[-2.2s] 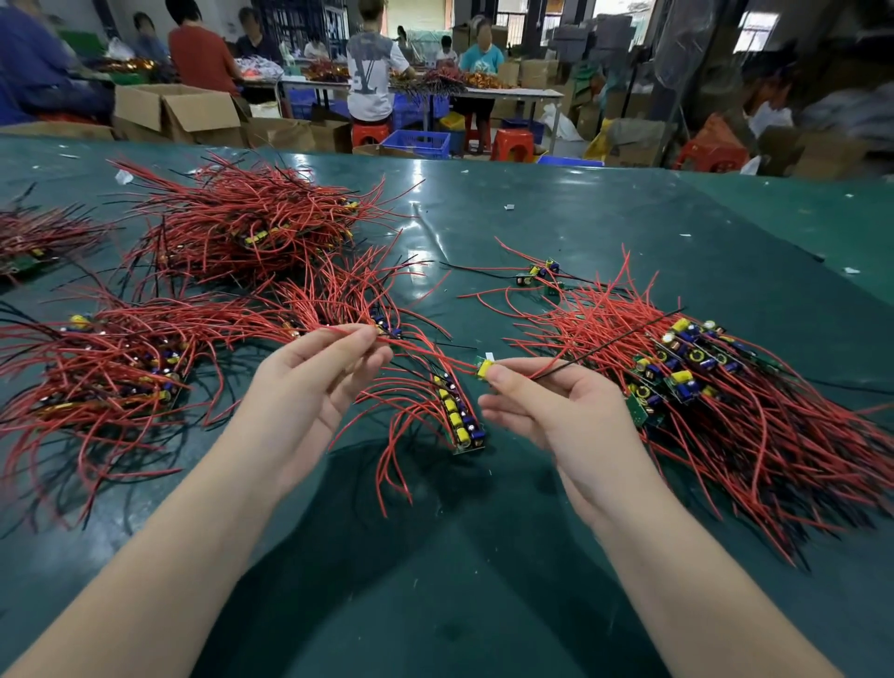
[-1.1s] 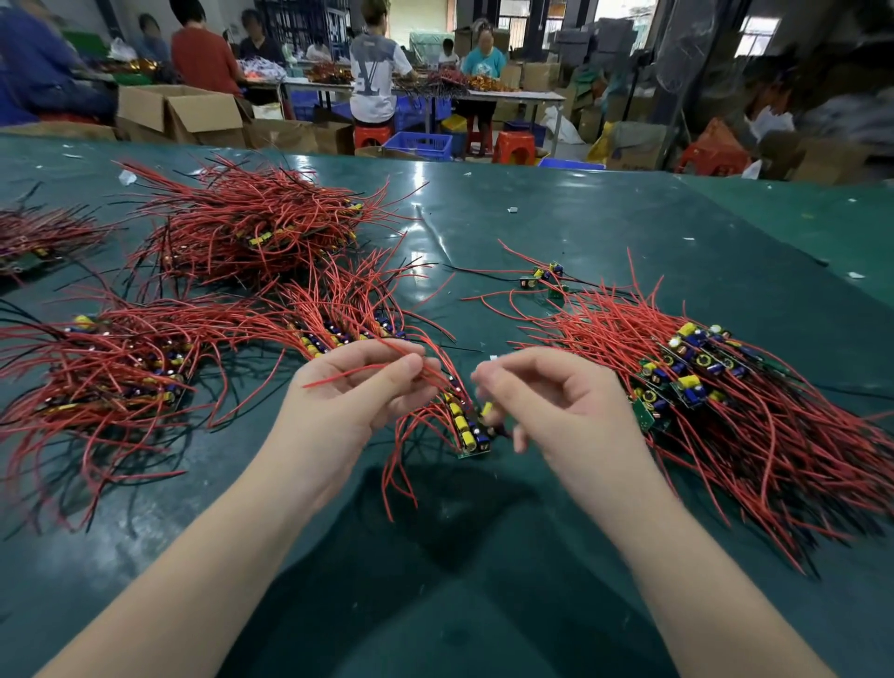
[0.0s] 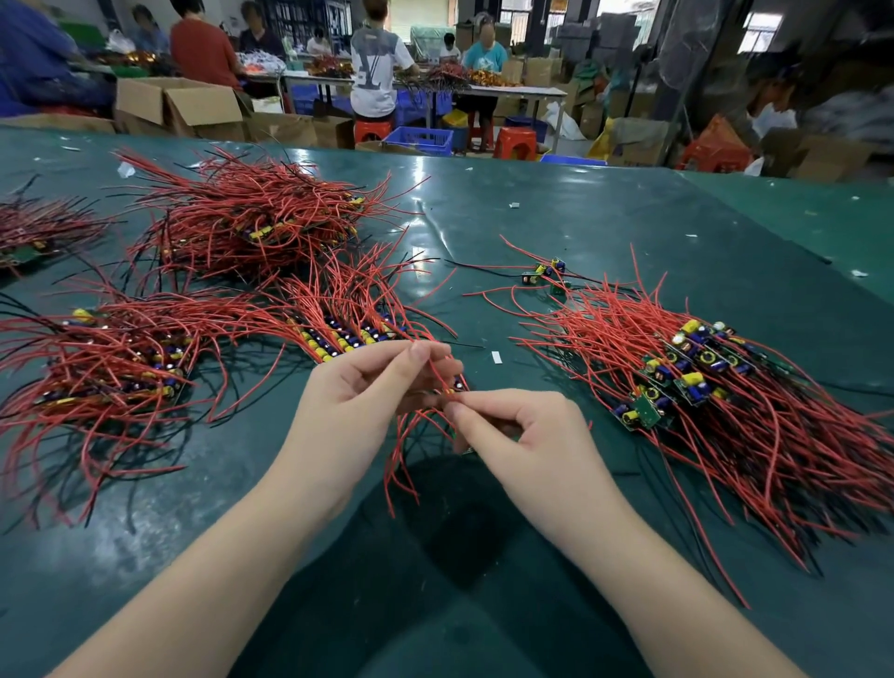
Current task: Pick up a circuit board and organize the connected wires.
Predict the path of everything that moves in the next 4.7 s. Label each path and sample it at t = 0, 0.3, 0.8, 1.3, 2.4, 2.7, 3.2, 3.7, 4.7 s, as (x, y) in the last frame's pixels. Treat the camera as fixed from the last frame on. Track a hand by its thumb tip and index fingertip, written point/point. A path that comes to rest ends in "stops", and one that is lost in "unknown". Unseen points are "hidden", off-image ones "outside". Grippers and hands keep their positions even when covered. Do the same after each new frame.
small circuit board with red and black wires: hidden hidden hidden hidden (501, 420) hidden hidden hidden (444, 476)
left hand: (420, 348)/(450, 349) (417, 351)/(444, 349) (402, 344)/(426, 337) (405, 345)/(422, 343) (407, 350)/(433, 354) (400, 344)/(427, 335) (360, 320)/(385, 320) (365, 330)/(384, 331) (349, 326)/(370, 326)
right hand: (451, 406)/(448, 422) (449, 394)/(446, 444) (451, 404)/(451, 446) (448, 408)/(438, 449) (450, 398)/(435, 433) (443, 399)/(430, 440) (428, 436)/(421, 455) (424, 455)/(419, 465) (420, 451)/(415, 461)

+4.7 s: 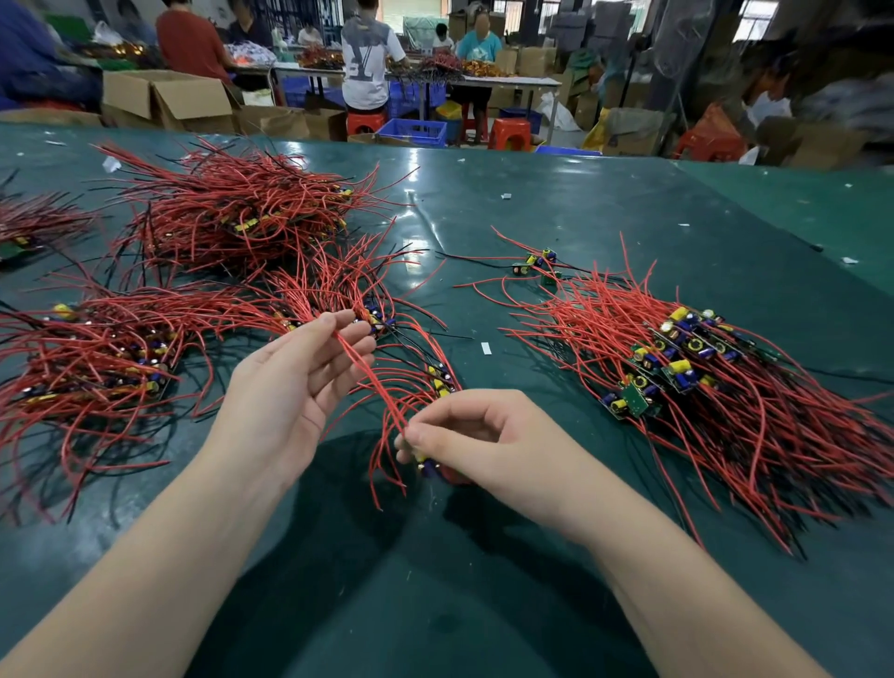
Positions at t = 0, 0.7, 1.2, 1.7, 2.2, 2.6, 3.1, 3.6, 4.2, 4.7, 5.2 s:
small circuit board with red and black wires: (427, 464) (468, 363) (474, 366) (470, 374) (468, 408) (476, 389) (490, 360) (517, 344) (551, 325) (580, 300) (741, 224)
left hand: (332, 315)/(353, 315) (454, 400)/(468, 414) (444, 389)/(464, 406) (441, 394)/(450, 411) (452, 444)/(458, 463) (437, 411)/(446, 449) (433, 382)/(446, 408) (434, 391)/(452, 414) (418, 366)/(429, 399) (426, 369)/(434, 399) (412, 366)/(417, 403)
right hand: (402, 439)/(395, 449) (461, 369)/(467, 358) (477, 364)/(472, 356) (463, 379)/(459, 367) (457, 420)/(449, 410) (468, 394)/(461, 385) (491, 361)/(486, 353) (518, 342)/(517, 335) (552, 322)/(545, 300) (583, 299)/(594, 285) (732, 237)/(753, 186)

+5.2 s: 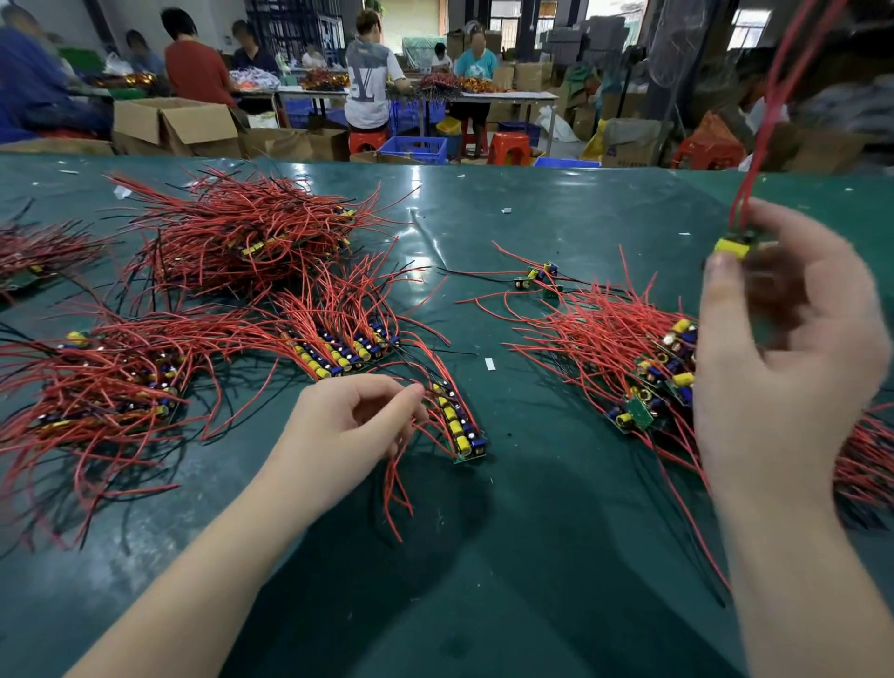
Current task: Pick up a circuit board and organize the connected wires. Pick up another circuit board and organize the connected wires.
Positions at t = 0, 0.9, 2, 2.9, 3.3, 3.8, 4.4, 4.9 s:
small circuit board with red and black wires: (736, 246) (716, 388) stops
small circuit board with red and black wires: (471, 450) (482, 413) (484, 393) (496, 393) (540, 361) (493, 379) (466, 418) (459, 403)
strip of joined circuit boards with wires: (455, 417) (447, 398) (421, 381) (398, 382) (361, 388) (383, 397) hidden hidden
left hand: (417, 387)/(424, 424) (450, 419)/(455, 415) (460, 397)/(439, 355) (442, 397)/(420, 367) (377, 383)/(359, 346) (443, 397)/(453, 377) (443, 443)/(461, 390) (447, 407)/(444, 390)
right hand: (728, 258)/(746, 208) (480, 387)/(484, 423) (481, 414)/(464, 386) (494, 399)/(480, 377) (534, 350)/(537, 336) (501, 377)/(500, 356) (473, 421)/(466, 385) (455, 413)/(480, 396)

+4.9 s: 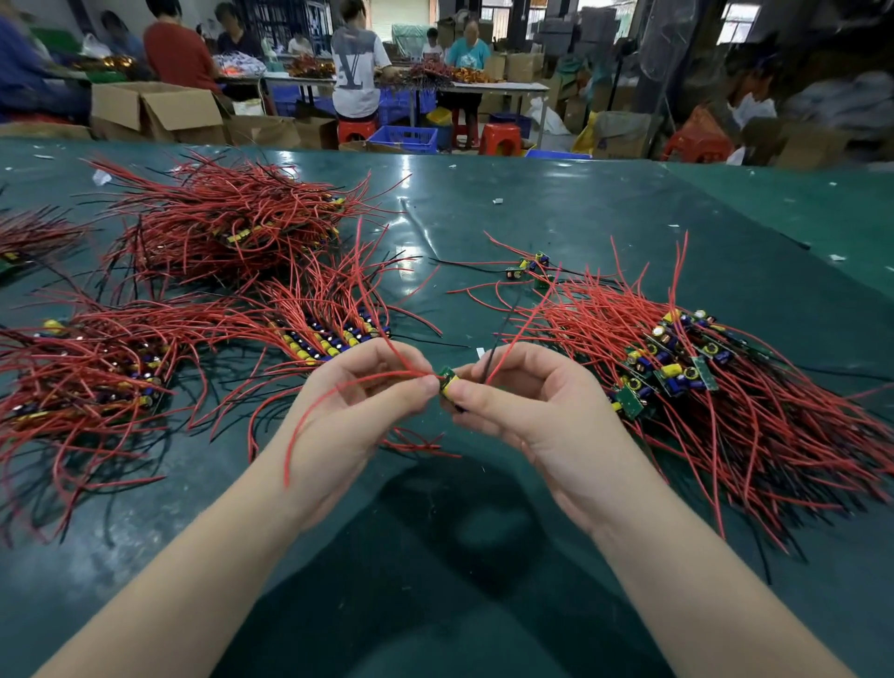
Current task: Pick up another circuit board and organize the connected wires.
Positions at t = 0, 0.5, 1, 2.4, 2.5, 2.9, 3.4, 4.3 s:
small circuit board with red and black wires: (451, 387) (453, 384) (449, 393) (443, 410) (449, 400) (468, 402) (465, 415) (449, 468)
left hand: (439, 392)/(436, 375) (413, 356)/(434, 344) (419, 368)/(418, 343) (347, 336)/(367, 343) (348, 331)/(369, 338) (384, 341)/(389, 334) (395, 342)/(403, 339) (404, 357)/(430, 346)
right hand: (447, 398)/(472, 381) (440, 395)/(464, 387) (438, 400)/(461, 394) (436, 420)/(447, 416) (443, 409)/(452, 402) (453, 395)/(462, 371) (426, 420)/(429, 413) (418, 438)/(406, 453)

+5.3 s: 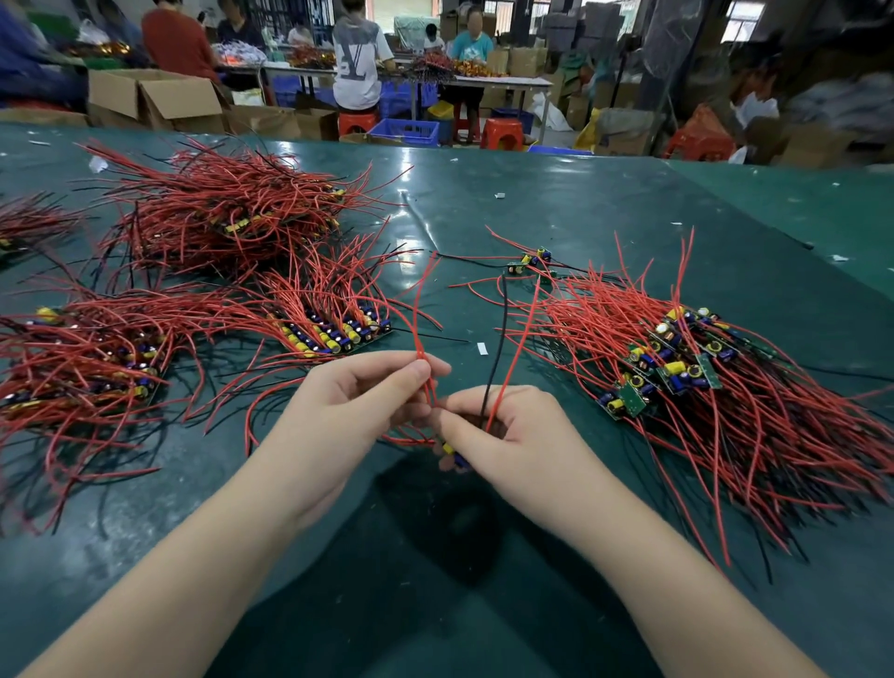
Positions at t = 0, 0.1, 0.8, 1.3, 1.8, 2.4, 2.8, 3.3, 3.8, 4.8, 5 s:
small circuit board with red and black wires: (455, 453) (455, 451) (475, 441) (475, 449) (472, 452) (469, 462) (473, 464) (467, 467) (455, 472) (473, 459) (472, 461)
left hand: (426, 370)/(456, 375) (421, 369)/(450, 373) (396, 348)/(419, 350) (374, 343)/(401, 340) (357, 336)/(386, 331) (356, 324)/(381, 320) (371, 333)/(391, 324) (379, 336)/(398, 328) (358, 321)/(390, 332) (344, 319)/(375, 320) (347, 318)/(375, 315)
right hand: (433, 419)/(443, 448) (431, 413)/(433, 435) (436, 429)/(449, 449) (431, 429)/(451, 454) (424, 437)/(446, 459) (425, 428)/(423, 464) (426, 433)/(425, 468) (425, 429)/(420, 464) (414, 438)/(409, 469) (432, 426)/(423, 460) (428, 426)/(422, 462)

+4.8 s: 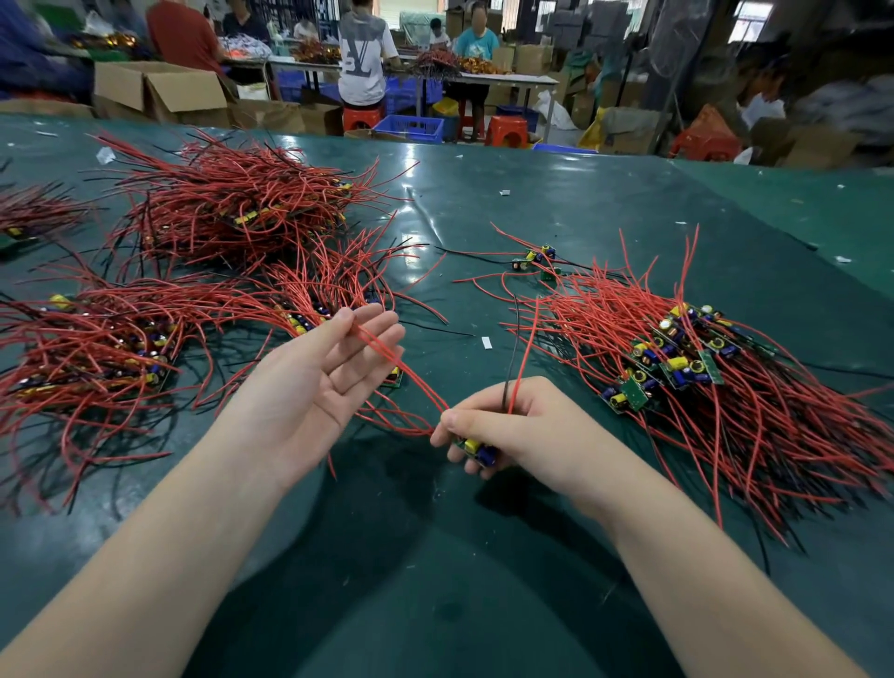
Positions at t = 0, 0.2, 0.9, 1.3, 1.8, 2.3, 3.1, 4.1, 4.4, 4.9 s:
small circuit board with red and black wires: (478, 450) (477, 452) (480, 437) (472, 450) (483, 434) (493, 422) (496, 417) (519, 413) (515, 414) (509, 413)
left hand: (352, 311)/(383, 313) (356, 310)/(383, 308) (418, 346)/(454, 346) (423, 363)/(448, 362) (364, 329)/(392, 328) (355, 320)/(387, 316) (348, 307)/(367, 304) (362, 316)/(383, 320) (356, 322)/(366, 317) (348, 307)/(363, 306)
right hand: (438, 418)/(430, 450) (434, 417)/(429, 451) (438, 400)/(429, 431) (440, 413)/(435, 442) (438, 423)/(437, 435) (449, 415)/(450, 429) (446, 412)/(425, 418) (488, 375)/(476, 406) (484, 375)/(470, 401) (478, 375)/(465, 396)

